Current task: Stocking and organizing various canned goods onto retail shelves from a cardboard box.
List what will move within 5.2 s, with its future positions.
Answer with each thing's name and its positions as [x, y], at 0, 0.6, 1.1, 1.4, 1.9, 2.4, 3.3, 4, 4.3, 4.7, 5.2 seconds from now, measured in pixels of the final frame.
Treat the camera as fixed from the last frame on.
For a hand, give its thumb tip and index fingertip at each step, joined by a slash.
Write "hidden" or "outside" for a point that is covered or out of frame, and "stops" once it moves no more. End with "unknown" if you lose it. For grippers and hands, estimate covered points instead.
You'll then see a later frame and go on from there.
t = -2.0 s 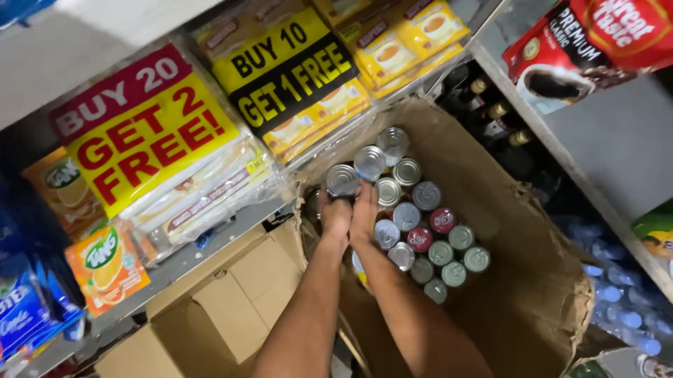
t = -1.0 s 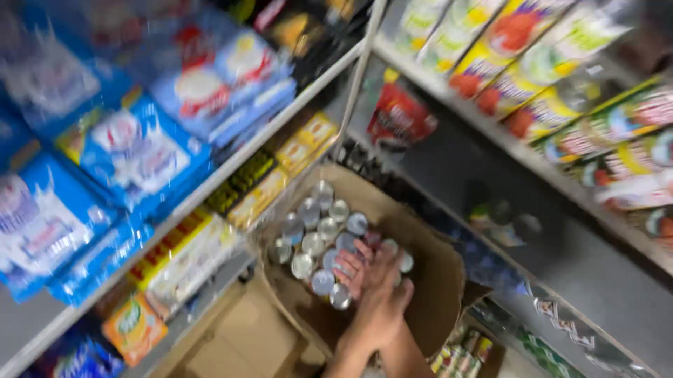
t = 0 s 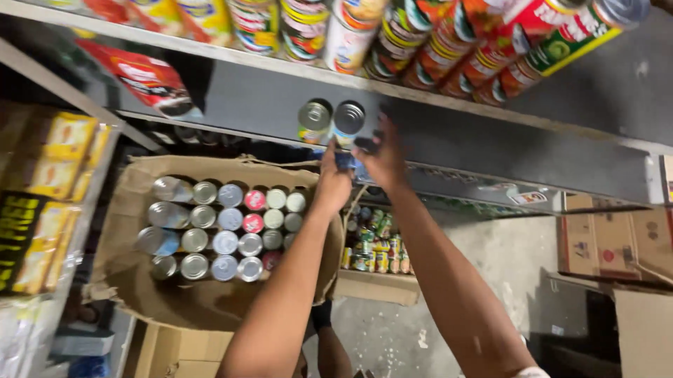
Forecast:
light blue label can: [347, 122] [350, 138] [282, 212] [212, 249] [156, 273] [152, 270] [148, 266] stops
green label pull-tab can: [314, 120] [314, 120] [314, 120] [314, 120] [314, 120] [314, 120] [314, 120] [310, 120] [301, 125] [260, 187] [184, 262]
left hand: [349, 171]/[334, 137] [352, 179]/[336, 137] [274, 222]/[258, 216] [195, 262]/[186, 261] [157, 295]/[157, 278] [145, 288]/[146, 270] [176, 272]/[183, 266] [306, 132]/[282, 119] [283, 138]/[273, 122] [251, 194]/[234, 182] [165, 288]/[177, 267]
right hand: [352, 150]/[380, 113] [342, 153]/[362, 122] [272, 229]/[280, 201] [200, 271]/[199, 239] [144, 295]/[130, 266] [147, 282]/[126, 259] [212, 251]/[213, 236] [319, 143]/[343, 113] [290, 142]/[303, 118] [252, 204]/[258, 181] [183, 279]/[184, 247]

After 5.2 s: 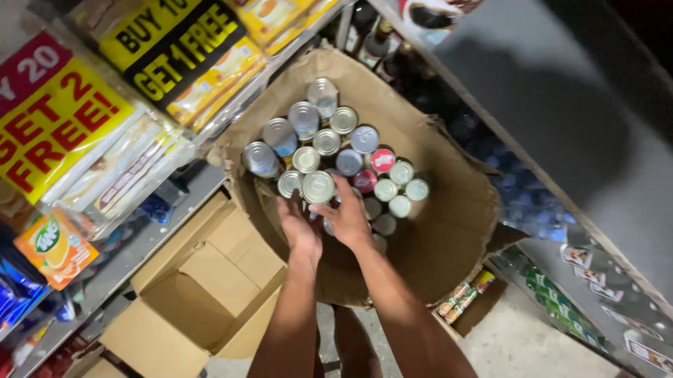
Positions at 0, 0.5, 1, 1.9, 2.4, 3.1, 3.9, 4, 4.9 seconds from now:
green label pull-tab can: [319, 189] [286, 175] [289, 182] stops
left hand: [280, 200]/[298, 185] [262, 178]/[272, 171] [260, 191]/[278, 186] [362, 157]/[358, 121] [667, 365]/outside unknown
right hand: [313, 208]/[329, 175] [292, 191]/[293, 160] [305, 198]/[313, 172] outside/[469, 175] unknown

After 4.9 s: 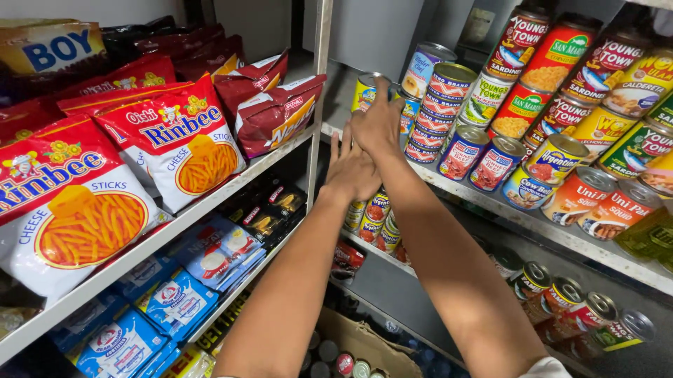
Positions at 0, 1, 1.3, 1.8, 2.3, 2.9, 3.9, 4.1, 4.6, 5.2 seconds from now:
yellow and blue label can: [369, 93] [357, 105] [382, 182] [376, 310] [337, 372] [308, 368] [289, 367] [286, 366] [286, 366] hidden
left hand: [388, 161]/[376, 129] [376, 185]/[376, 128] [385, 171]/[377, 138] [374, 217]/[370, 190] [330, 371]/[333, 363] outside outside outside outside/[344, 356] [337, 340]/[321, 318]
right hand: [359, 114]/[381, 73] [345, 133]/[383, 87] [376, 189]/[414, 158] [400, 289]/[371, 286] [338, 365]/[342, 337] outside/[311, 353] [293, 369]/[291, 356] [291, 367]/[297, 354] [340, 373]/[299, 376] [376, 366]/[355, 367]

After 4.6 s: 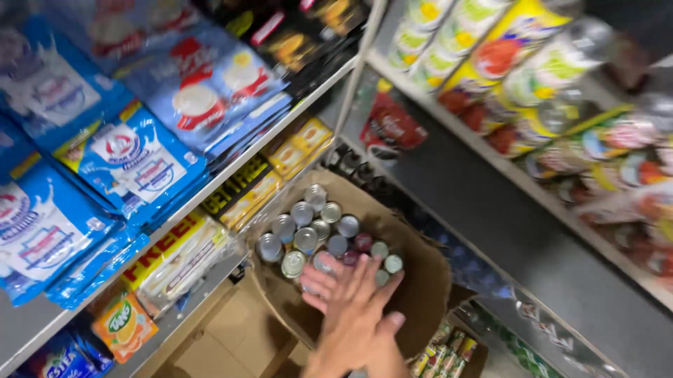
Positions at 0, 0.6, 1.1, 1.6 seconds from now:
left hand: [397, 313]/[388, 263] [386, 245]/[365, 212] [605, 184]/[584, 145] unknown
right hand: [371, 269]/[322, 263] [461, 310]/[421, 299] outside outside

